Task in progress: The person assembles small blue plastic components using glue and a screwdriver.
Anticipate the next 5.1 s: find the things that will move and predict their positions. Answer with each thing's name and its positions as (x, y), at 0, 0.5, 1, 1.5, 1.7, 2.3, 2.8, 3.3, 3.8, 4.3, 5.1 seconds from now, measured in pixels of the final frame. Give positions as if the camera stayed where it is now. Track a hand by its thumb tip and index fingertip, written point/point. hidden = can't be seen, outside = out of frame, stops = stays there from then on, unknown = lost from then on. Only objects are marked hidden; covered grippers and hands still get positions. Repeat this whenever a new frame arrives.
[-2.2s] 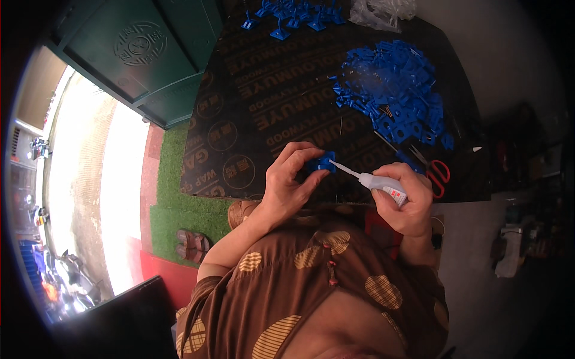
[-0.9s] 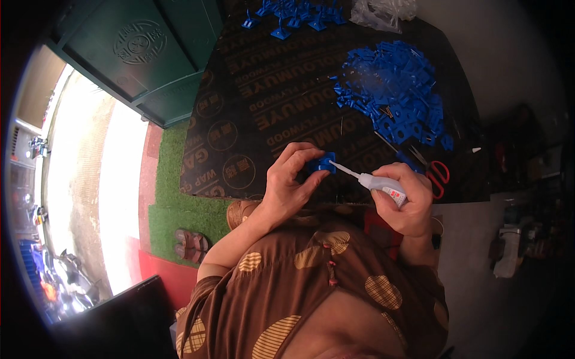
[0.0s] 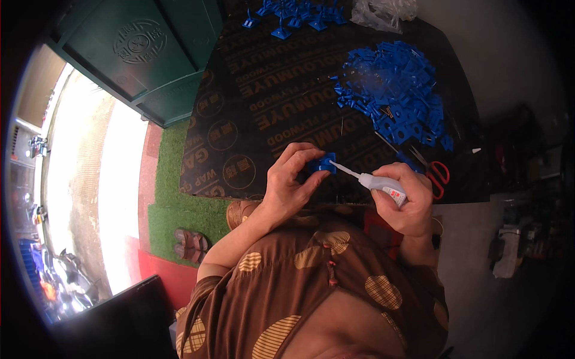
right hand: (374, 191)/(380, 175) (374, 190)/(379, 175) (374, 189)/(379, 175) (374, 189)/(379, 175) (374, 189)/(379, 175) (374, 190)/(379, 175) (373, 190)/(380, 175) (374, 190)/(379, 175) (373, 191)/(379, 174) (372, 188)/(377, 174) (378, 183)/(381, 163)

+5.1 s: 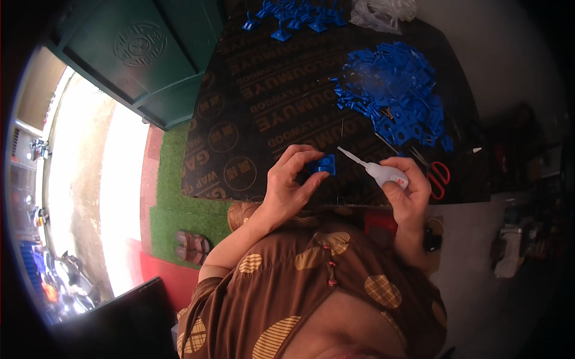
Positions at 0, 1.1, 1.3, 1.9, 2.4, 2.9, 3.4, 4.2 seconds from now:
blue plastic base: (324, 164) (313, 157) (315, 158) (318, 160) stops
white glue bottle: (384, 174) (467, 175) (463, 170) stops
thin black rod with coil spring and blue tips: hidden hidden hidden hidden hidden (438, 126) (390, 144) (380, 143)
left hand: (324, 174)/(321, 156) (310, 166)/(305, 151) (310, 166)/(306, 151) (313, 169)/(309, 155) (314, 171)/(312, 157) (315, 170)/(313, 156) (316, 171)/(314, 157) (320, 173)/(314, 156)
right hand: (378, 184)/(381, 164) (461, 174)/(464, 170) (459, 168)/(462, 168) (444, 157)/(444, 156) (418, 135)/(424, 140) (433, 127)/(431, 131) (355, 157)/(357, 150) (347, 154)/(348, 152)

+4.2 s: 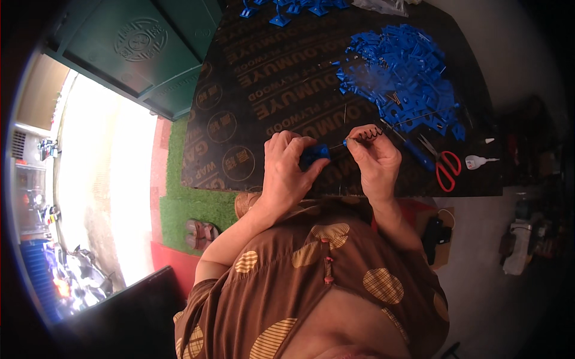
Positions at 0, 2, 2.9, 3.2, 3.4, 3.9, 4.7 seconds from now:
thin black rod with coil spring and blue tips: (385, 130) (386, 131) (384, 131) (383, 130) (382, 131) (372, 128) (376, 122)
right hand: (349, 142)/(350, 140) (345, 144)/(349, 141) (342, 144)/(345, 140) (341, 145)/(346, 141) (341, 144)/(345, 142) (335, 148)/(340, 146) (337, 141)/(345, 142)

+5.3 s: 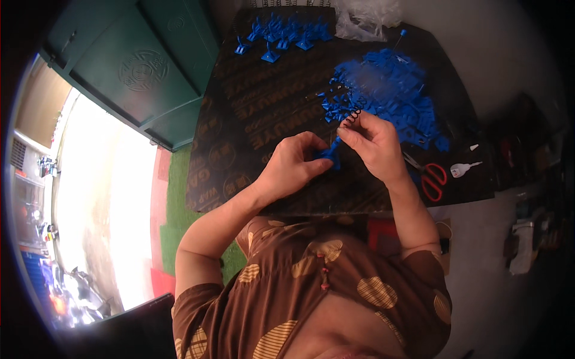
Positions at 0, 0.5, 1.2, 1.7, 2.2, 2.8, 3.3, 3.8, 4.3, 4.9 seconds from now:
blue plastic base: (331, 155) (342, 144) (339, 146) (338, 147) (340, 143) (336, 133) stops
thin black rod with coil spring and blue tips: (361, 105) (375, 83) (374, 86) (378, 90) (380, 91) (390, 92) stops
left hand: (326, 165)/(321, 151) (342, 147)/(340, 136) (334, 140)/(339, 134) (328, 125)/(346, 132) (331, 136)/(344, 128) (322, 128)/(342, 122) (320, 122)/(335, 134) (318, 121)/(336, 135) (323, 124)/(337, 131) (323, 125)/(337, 131)
right hand: (341, 130)/(346, 132) (355, 110)/(356, 111) (354, 109)/(354, 108) (359, 107)/(357, 112) (360, 108)/(360, 110) (361, 104)/(364, 111) (362, 103)/(363, 109) (363, 106)/(363, 110) stops

